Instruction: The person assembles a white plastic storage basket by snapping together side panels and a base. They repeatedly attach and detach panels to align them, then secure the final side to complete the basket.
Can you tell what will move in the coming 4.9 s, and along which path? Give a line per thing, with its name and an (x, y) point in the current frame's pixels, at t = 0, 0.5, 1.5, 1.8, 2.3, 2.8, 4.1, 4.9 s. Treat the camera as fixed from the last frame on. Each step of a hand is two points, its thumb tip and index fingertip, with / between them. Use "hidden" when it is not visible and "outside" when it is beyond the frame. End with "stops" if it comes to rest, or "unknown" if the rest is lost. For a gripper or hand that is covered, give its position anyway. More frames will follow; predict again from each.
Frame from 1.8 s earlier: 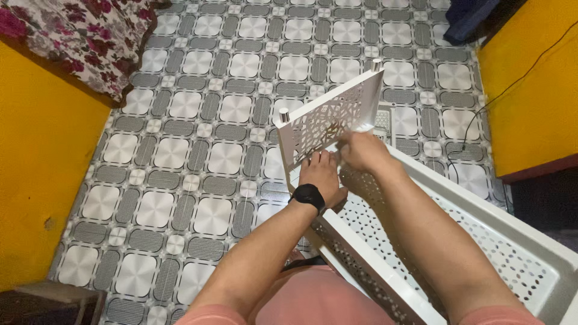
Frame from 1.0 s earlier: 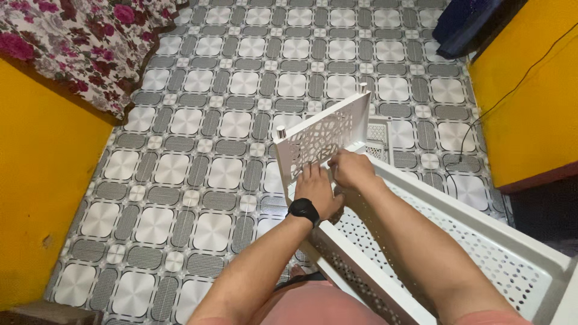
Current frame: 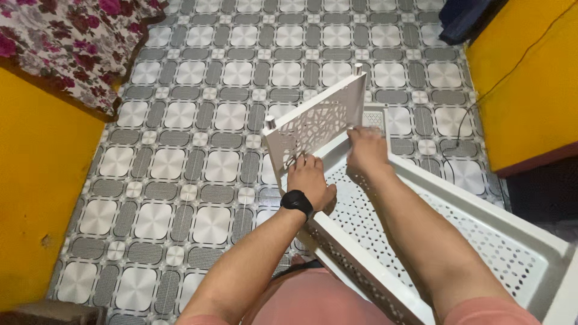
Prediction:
left hand: (332, 188)/(316, 164) (330, 186)/(317, 160) (329, 201)/(312, 199) (319, 239)/(307, 203) (353, 211)/(335, 179) (298, 139)/(263, 112) (332, 142)/(302, 121) (375, 149)/(346, 103)
right hand: (353, 146)/(349, 129) (328, 159)/(320, 154) (323, 164)/(312, 157) (328, 146)/(321, 141) (358, 201)/(339, 178) (396, 144)/(385, 154) (339, 142)/(358, 119) (446, 130)/(438, 137)

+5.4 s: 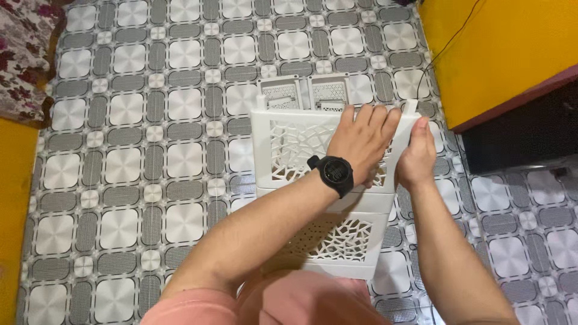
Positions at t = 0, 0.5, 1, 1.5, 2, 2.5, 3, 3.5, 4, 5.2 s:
left hand: (369, 168)/(395, 106) (375, 147)/(388, 109) (365, 182)/(384, 115) (300, 190)/(291, 171) (304, 190)/(293, 172) (299, 189)/(287, 171) (298, 189)/(283, 171) (242, 196)/(233, 181) (229, 229)/(218, 220) (363, 124)/(321, 136)
right hand: (426, 122)/(403, 118) (421, 122)/(399, 118) (415, 132)/(398, 132) (428, 124)/(428, 125) (287, 138)/(308, 108) (286, 93)/(311, 58) (262, 110)/(294, 88) (340, 175)/(347, 150) (315, 216)/(315, 176) (332, 170)/(329, 150)

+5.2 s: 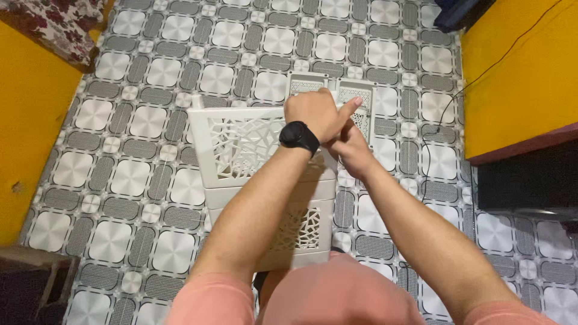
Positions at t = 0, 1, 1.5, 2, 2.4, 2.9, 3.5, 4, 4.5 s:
left hand: (359, 103)/(320, 108) (295, 100)/(266, 102) (307, 70)/(277, 31) (329, 80)/(324, 66) (347, 87)/(332, 72) (250, 150)/(240, 146) (273, 165)/(269, 157) (270, 167)/(267, 158) (266, 162)/(263, 159)
right hand: (322, 143)/(326, 127) (322, 184)/(336, 168) (325, 203)/(322, 201) (325, 214)/(317, 213) (325, 160)/(351, 136) (347, 132)/(342, 137) (261, 86)/(274, 52) (255, 92)/(265, 84) (251, 103)/(272, 83)

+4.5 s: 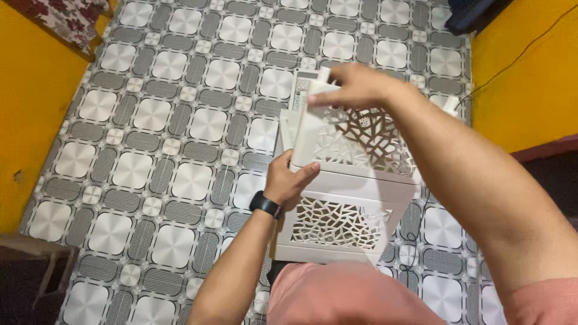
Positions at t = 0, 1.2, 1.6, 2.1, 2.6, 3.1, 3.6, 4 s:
left hand: (318, 166)/(311, 162) (330, 129)/(303, 104) (393, 104)/(362, 116) (390, 109)/(362, 116) (323, 147)/(311, 144) (323, 147)/(315, 143) (327, 133)/(306, 127) (317, 129)/(301, 133)
right hand: (310, 105)/(325, 83) (364, 124)/(382, 115) (453, 90)/(456, 84) (443, 132)/(414, 132) (444, 128)/(421, 132) (297, 114)/(329, 93) (302, 112)/(332, 91) (423, 83)/(413, 100)

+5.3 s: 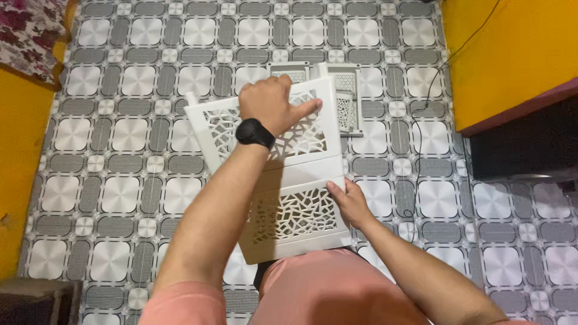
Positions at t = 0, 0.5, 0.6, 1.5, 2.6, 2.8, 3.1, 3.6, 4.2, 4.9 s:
left hand: (318, 105)/(282, 96) (275, 73)/(241, 70) (264, 55)/(228, 59) (309, 69)/(269, 63) (263, 152)/(250, 149) (260, 150)/(248, 148) (257, 141)/(242, 142) (261, 141)/(246, 143) (258, 143)/(245, 145) (272, 81)/(254, 94)
right hand: (330, 189)/(325, 188) (319, 207)/(323, 198) (321, 207)/(324, 196) (315, 171)/(328, 150) (225, 86)/(254, 61) (234, 91)/(252, 64) (225, 101)/(252, 69) (236, 82)/(270, 90) (270, 95)/(302, 91) (266, 122)/(286, 101)

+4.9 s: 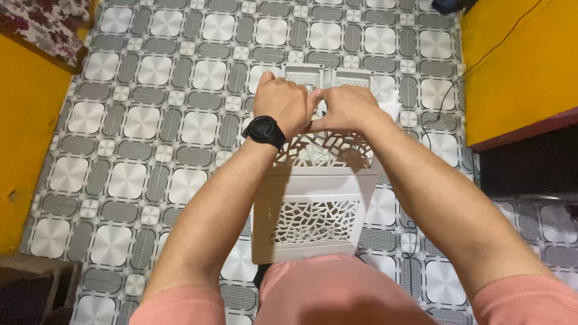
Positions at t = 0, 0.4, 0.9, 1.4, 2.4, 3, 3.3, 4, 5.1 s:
left hand: (319, 92)/(297, 101) (317, 92)/(298, 109) (321, 93)/(301, 109) (313, 86)/(294, 100) (402, 118)/(372, 107) (404, 116)/(369, 110) (392, 78)/(374, 82) (297, 103)/(265, 91) (281, 170)/(276, 158)
right hand: (306, 132)/(327, 111) (332, 90)/(340, 61) (379, 103)/(380, 108) (389, 122)/(376, 128) (380, 135)/(371, 136) (379, 133)/(371, 127) (390, 95)/(376, 101) (333, 83)/(356, 60) (275, 122)/(294, 95)

